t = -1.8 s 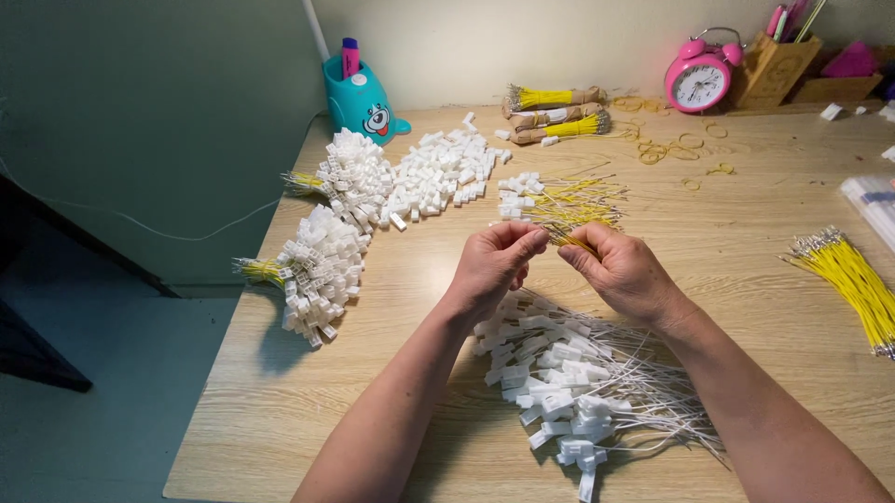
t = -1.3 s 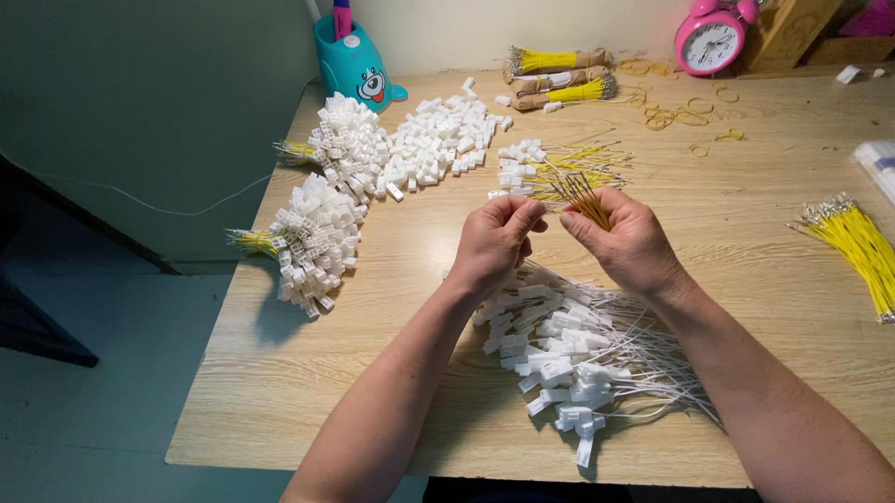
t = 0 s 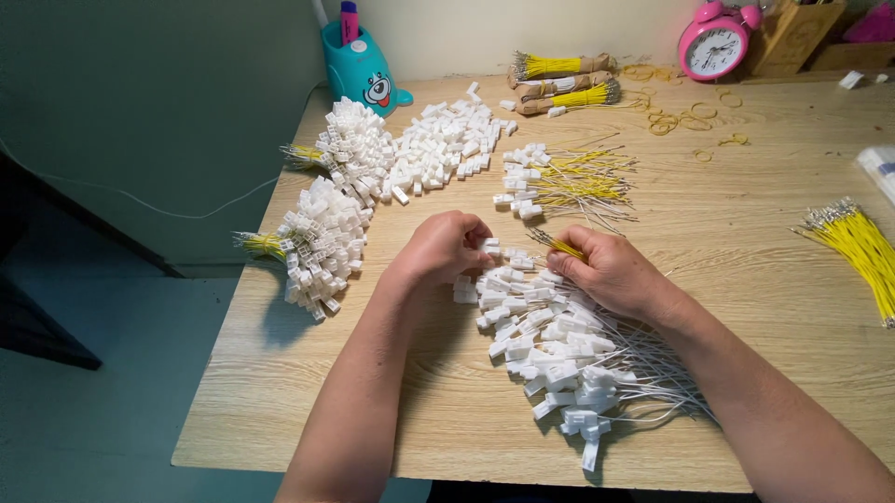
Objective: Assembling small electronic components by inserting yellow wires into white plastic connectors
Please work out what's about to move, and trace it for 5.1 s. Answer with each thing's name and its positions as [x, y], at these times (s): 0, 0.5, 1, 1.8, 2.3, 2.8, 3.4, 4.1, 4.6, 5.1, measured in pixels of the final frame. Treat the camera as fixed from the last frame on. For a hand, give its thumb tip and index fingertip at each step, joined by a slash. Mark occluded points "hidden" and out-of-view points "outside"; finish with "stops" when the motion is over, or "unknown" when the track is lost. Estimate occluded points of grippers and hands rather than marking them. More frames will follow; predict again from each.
small bunch of yellow wires: [562, 246] [563, 251] [611, 208] [598, 218] [588, 222] [580, 227] [585, 217] [621, 187] [588, 222] [593, 223]
white connector with wire: [491, 247] [485, 235] [494, 224] [540, 226] [545, 230] [549, 235] [553, 226] [530, 212] hidden hidden
white connector with wire: [517, 256] [517, 256] [517, 256] [517, 256] [517, 256] [517, 256] [517, 256] [517, 256] [538, 230] [539, 234]
left hand: [489, 263]/[487, 239] [485, 240]/[491, 222] [494, 225]/[499, 213] [533, 213]/[540, 217] [539, 215]/[546, 217] [549, 220]/[553, 221] [551, 212]/[556, 212] [517, 233]/[522, 208] [539, 237]/[542, 217] [543, 227]/[545, 219]
right hand: [554, 261]/[550, 258] [558, 262]/[552, 262] [595, 220]/[594, 223] [585, 228]/[584, 228] [578, 230]/[580, 230] [569, 234]/[570, 230] [576, 225]/[574, 222] [605, 197]/[611, 203] [573, 235]/[573, 237] [572, 232]/[572, 231]

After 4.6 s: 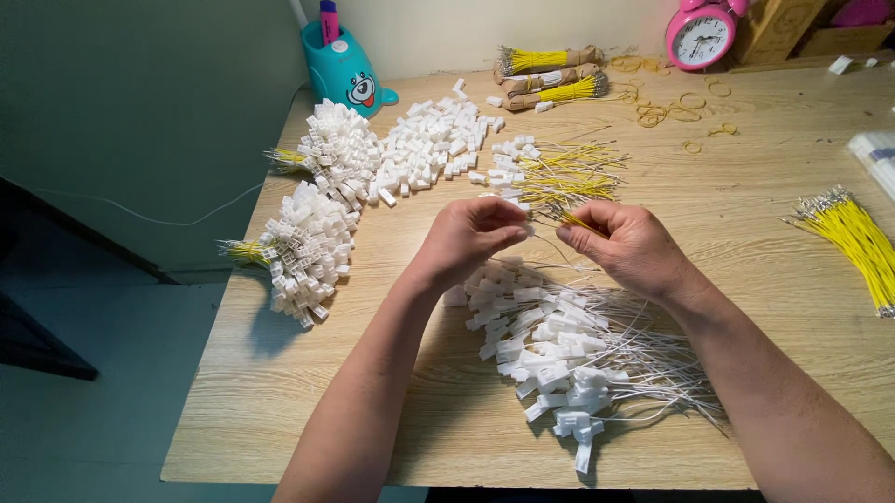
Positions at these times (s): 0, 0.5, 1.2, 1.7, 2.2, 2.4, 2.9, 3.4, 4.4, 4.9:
small bunch of yellow wires: [576, 219] [581, 221] [581, 206] [627, 187] [584, 216] [584, 215] [586, 215] [573, 225] [592, 213] [591, 218]
white connector with wire: [526, 229] [527, 234] [520, 209] [507, 204] [515, 206] [520, 209] [525, 213] [535, 219] [543, 211] [542, 216]
left hand: [528, 236]/[530, 216] [531, 226]/[534, 218] [516, 204]/[519, 187] [506, 189]/[506, 193] [510, 185]/[519, 202] [512, 188]/[521, 207] [517, 192]/[527, 208] [532, 198]/[534, 205] [527, 188]/[545, 199] [529, 195]/[546, 208]
right hand: [561, 234]/[562, 236] [561, 231]/[561, 229] [570, 216]/[567, 226] [606, 186]/[614, 190] [566, 222]/[569, 219] [564, 219]/[567, 218] [573, 219]/[570, 220] [555, 229]/[561, 224] [574, 221]/[576, 220] [568, 226]/[573, 222]

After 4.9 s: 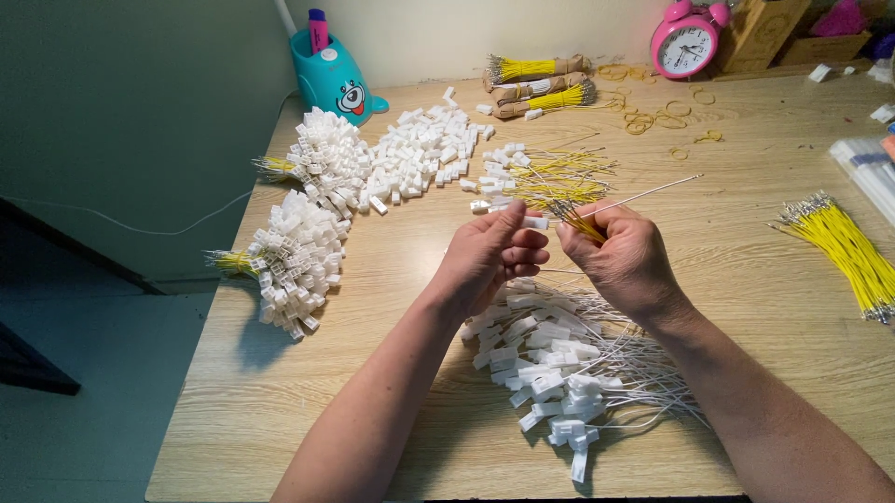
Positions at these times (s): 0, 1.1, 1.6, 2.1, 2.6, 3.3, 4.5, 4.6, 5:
small bunch of yellow wires: [583, 225] [595, 213] [593, 212] [594, 213] [587, 216] [582, 226] [605, 183] [607, 181] [599, 189]
white connector with wire: [534, 224] [534, 216] [532, 218] [534, 219] [545, 227] [550, 233] [510, 218] stops
white connector with wire: hidden hidden hidden hidden hidden hidden [460, 258] [452, 257] [455, 228]
left hand: [521, 203]/[538, 215] [520, 214]/[527, 200] [518, 217]/[528, 203] [520, 218]/[529, 204] [536, 224]/[541, 211] [541, 229]/[546, 217] [465, 264]/[469, 249] [462, 272]/[468, 257] [455, 236]/[467, 227]
right hand: [560, 232]/[565, 228] [577, 219]/[578, 222] [576, 220]/[577, 222] [578, 222]/[578, 223] [574, 223]/[576, 226] [563, 231]/[568, 232] [606, 185]/[605, 204] [607, 185]/[605, 202] [598, 188]/[598, 207]

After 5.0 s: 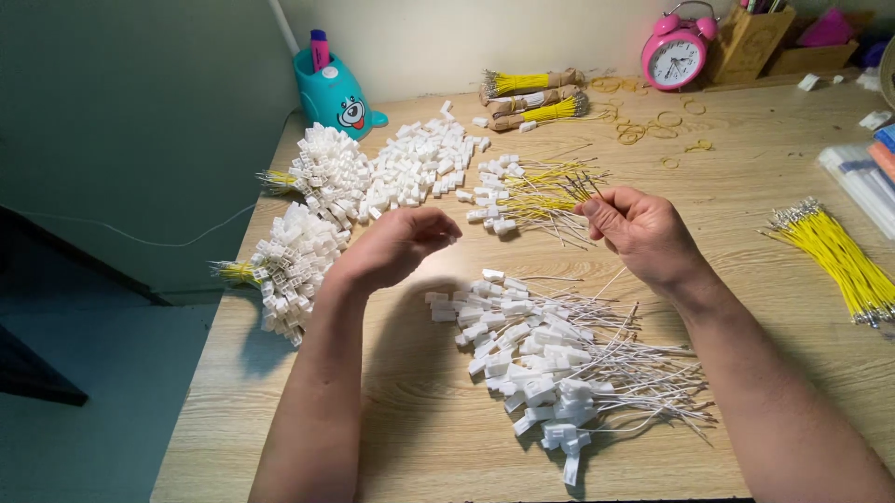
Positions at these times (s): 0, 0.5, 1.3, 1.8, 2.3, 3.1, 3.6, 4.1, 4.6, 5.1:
small bunch of yellow wires: [587, 197] [573, 216] [593, 215] [592, 219] [588, 218] [581, 222] [671, 150] [604, 185] [573, 212] [561, 229]
white connector with wire: [450, 236] [551, 223] [531, 226] [540, 225] [544, 225] [551, 229] [504, 226] [504, 226] hidden hidden
white connector with wire: [492, 275] [492, 275] [492, 275] [492, 275] [492, 275] [492, 275] [492, 275] [498, 277] [529, 223] [538, 226]
left hand: [450, 244]/[460, 236] [546, 221]/[548, 213] [530, 210]/[534, 211] [533, 216]/[538, 214] [538, 220]/[545, 211] [544, 223]/[550, 215] [511, 185]/[494, 155] [499, 282]/[503, 271] [528, 223]/[541, 211] [538, 224]/[542, 218]
right hand: [586, 196]/[587, 215] [569, 212]/[572, 240] [572, 226]/[575, 228] [572, 228]/[573, 233] [573, 227]/[576, 233] [567, 229]/[566, 229] [654, 160]/[651, 160] [595, 192]/[590, 204] [569, 219]/[572, 230] [551, 240]/[556, 241]

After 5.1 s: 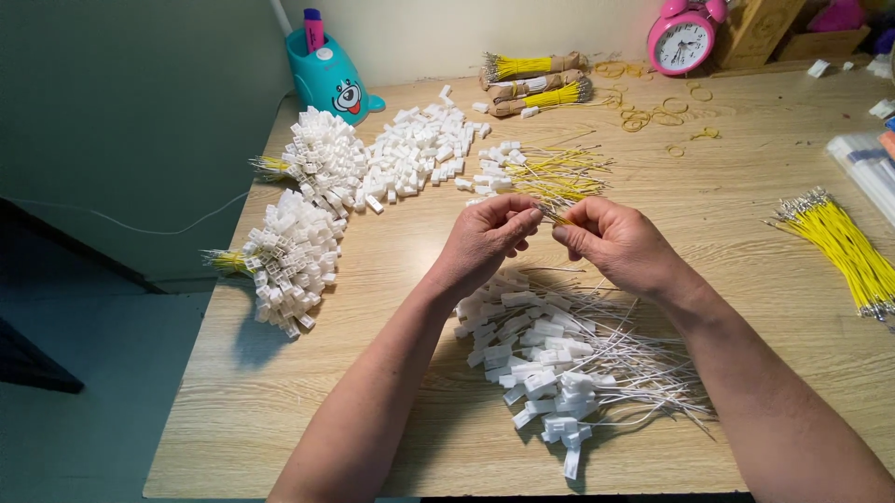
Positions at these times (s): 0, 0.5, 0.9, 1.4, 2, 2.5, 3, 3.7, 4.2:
small bunch of yellow wires: [562, 218] [572, 207] [589, 203] [584, 203] [596, 215] [590, 216] [587, 218] [582, 217] [603, 183]
white connector with wire: [538, 215] [540, 218] [531, 212] [526, 214] [529, 216] [534, 220] [542, 224] [545, 226] [521, 209]
left hand: [539, 213]/[543, 207] [538, 214]/[541, 211] [521, 210]/[531, 200] [525, 216]/[527, 201] [520, 220]/[532, 201] [522, 219]/[535, 205] [530, 219]/[542, 211] [537, 225]/[546, 214] [518, 205]/[527, 193]
right hand: [552, 229]/[557, 230] [562, 219]/[566, 220] [566, 214]/[571, 212] [573, 213]/[575, 219] [583, 229]/[582, 234] [583, 234]/[579, 236] [573, 232]/[568, 233] [567, 229]/[567, 232] [591, 188]/[588, 204]

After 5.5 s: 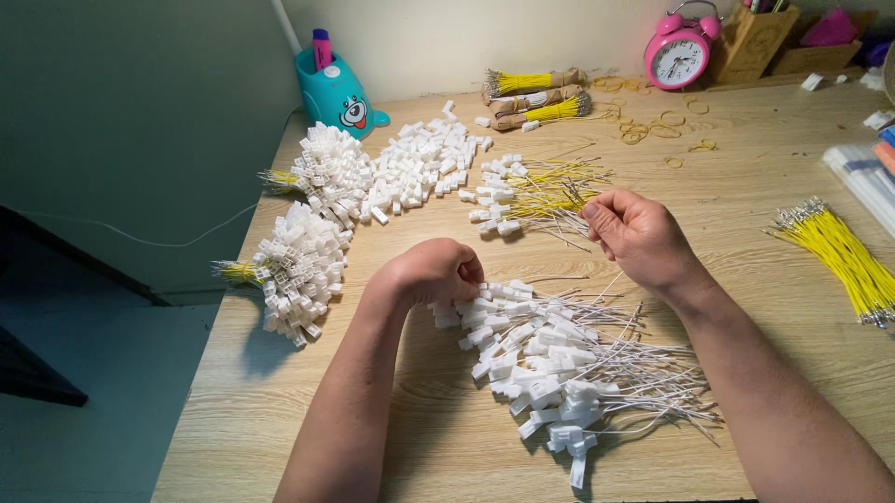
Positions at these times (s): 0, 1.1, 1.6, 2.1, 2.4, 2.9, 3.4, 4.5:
small bunch of yellow wires: [590, 204] [574, 226] [583, 217] [587, 219] [590, 223] [589, 223] [589, 227] [584, 230]
white connector with wire: [478, 288] [542, 239] [537, 232] [536, 232] [541, 233] [541, 233] [541, 235] [547, 238]
left hand: [473, 300]/[475, 286] [541, 233]/[541, 230] [529, 226]/[537, 218] [528, 224]/[537, 221] [533, 228]/[541, 224] [533, 228]/[542, 224] [533, 228]/[542, 223] [539, 233]/[544, 226]
right hand: [589, 202]/[585, 217] [563, 241]/[561, 240] [576, 229]/[576, 231] [577, 233]/[574, 235] [571, 234]/[570, 234] [570, 232]/[570, 233] [571, 237]/[570, 239] [570, 243]/[570, 239]

